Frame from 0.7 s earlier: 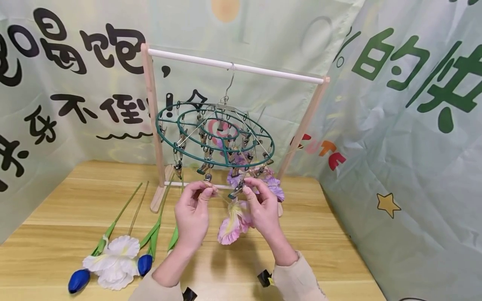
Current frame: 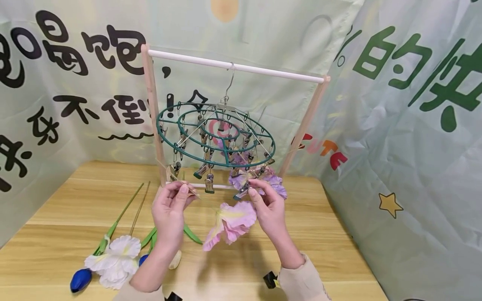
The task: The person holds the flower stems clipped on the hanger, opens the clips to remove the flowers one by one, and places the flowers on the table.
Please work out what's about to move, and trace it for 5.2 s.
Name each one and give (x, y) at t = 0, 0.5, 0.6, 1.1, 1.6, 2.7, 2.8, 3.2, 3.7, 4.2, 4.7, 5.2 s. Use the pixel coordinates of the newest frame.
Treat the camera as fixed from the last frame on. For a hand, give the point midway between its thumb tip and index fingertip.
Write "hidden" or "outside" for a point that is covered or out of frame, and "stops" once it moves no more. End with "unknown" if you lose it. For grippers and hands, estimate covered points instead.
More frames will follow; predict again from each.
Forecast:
pink artificial iris: (229, 222) (217, 219) (217, 219) (215, 221) (211, 224) (202, 230) (202, 230) (203, 232) (203, 234) (203, 234) (204, 234) (209, 236)
left hand: (190, 186) (178, 183) (179, 183) (187, 182) (196, 180) (208, 191) (208, 192) (208, 196) (207, 200) (206, 199) (202, 196) (203, 185)

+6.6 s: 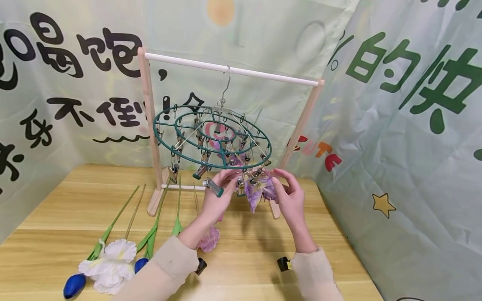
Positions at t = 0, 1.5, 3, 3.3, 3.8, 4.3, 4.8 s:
purple artificial iris: (259, 190) (250, 199) (246, 207) (244, 207) (242, 209) (244, 212) (247, 216)
left hand: (243, 173) (246, 166) (245, 169) (241, 170) (239, 173) (236, 176) (233, 180)
right hand: (278, 175) (262, 173) (261, 180) (261, 179) (261, 179) stops

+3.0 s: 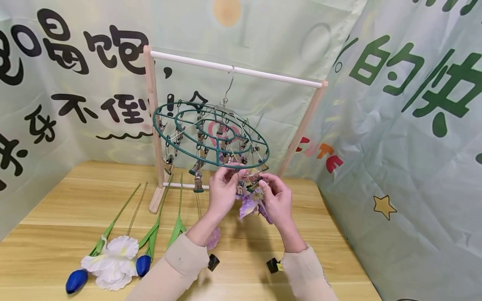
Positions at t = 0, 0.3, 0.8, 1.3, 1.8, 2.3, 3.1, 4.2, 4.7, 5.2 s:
purple artificial iris: (254, 205) (251, 206) (250, 208) (252, 210) (254, 214) (249, 219) (244, 224) (234, 234) stops
green round clip hanger: (212, 135) (211, 135) (212, 136) (213, 136) (214, 136) (214, 136) (221, 139) (220, 144) stops
left hand: (248, 168) (245, 170) (242, 173) (239, 175) (236, 179) (228, 179) (226, 178) (222, 191) (222, 194) (220, 195)
right hand: (264, 179) (264, 179) (264, 179) (267, 178) (268, 179) (272, 181) (276, 186) (274, 196) stops

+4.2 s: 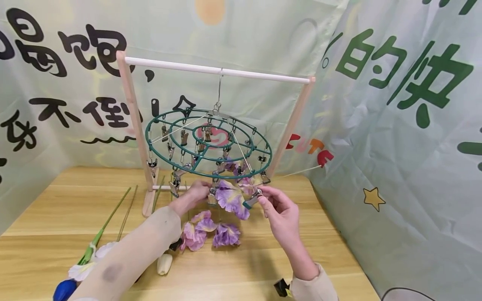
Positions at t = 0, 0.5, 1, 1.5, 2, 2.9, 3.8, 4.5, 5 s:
purple and yellow artificial iris: (232, 199) (232, 199) (232, 199) (232, 199) (232, 199) (232, 199) (241, 216) (242, 217) (245, 222)
left hand: (214, 191) (213, 194) (211, 195) (211, 185) (221, 181) (234, 185) (248, 180) (263, 174) (259, 176)
right hand: (264, 195) (264, 195) (262, 194) (263, 190) (258, 188) (265, 183) (272, 172) stops

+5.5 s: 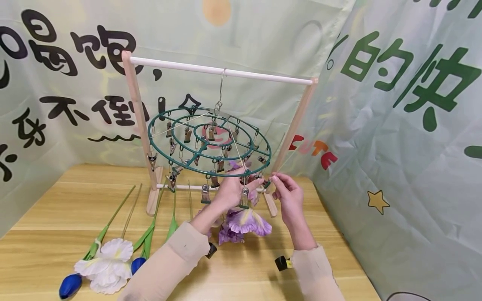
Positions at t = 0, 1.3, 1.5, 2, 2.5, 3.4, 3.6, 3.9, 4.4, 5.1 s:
purple and yellow artificial iris: (248, 222) (245, 223) (245, 223) (247, 223) (252, 225) (268, 234) (269, 238) (271, 243) (269, 249) (262, 245)
left hand: (259, 174) (259, 178) (258, 175) (255, 179) (249, 179) (239, 178) (237, 179) (234, 180) (229, 181) (224, 182)
right hand: (278, 176) (275, 178) (275, 178) (277, 178) (281, 180) (287, 185) (287, 189) (284, 193) (277, 199) (268, 198)

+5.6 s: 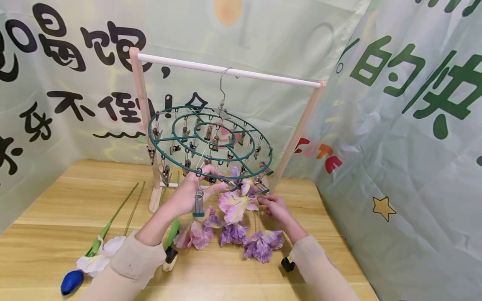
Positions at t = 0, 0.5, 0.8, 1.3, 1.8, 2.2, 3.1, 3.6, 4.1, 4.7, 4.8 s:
left hand: (228, 183) (229, 183) (228, 184) (229, 184) (231, 184) (234, 183) (246, 184) (245, 179) (232, 185) (257, 199) (260, 199)
right hand: (262, 200) (258, 202) (258, 203) (259, 202) (272, 191) (281, 186) (285, 180) (283, 184) stops

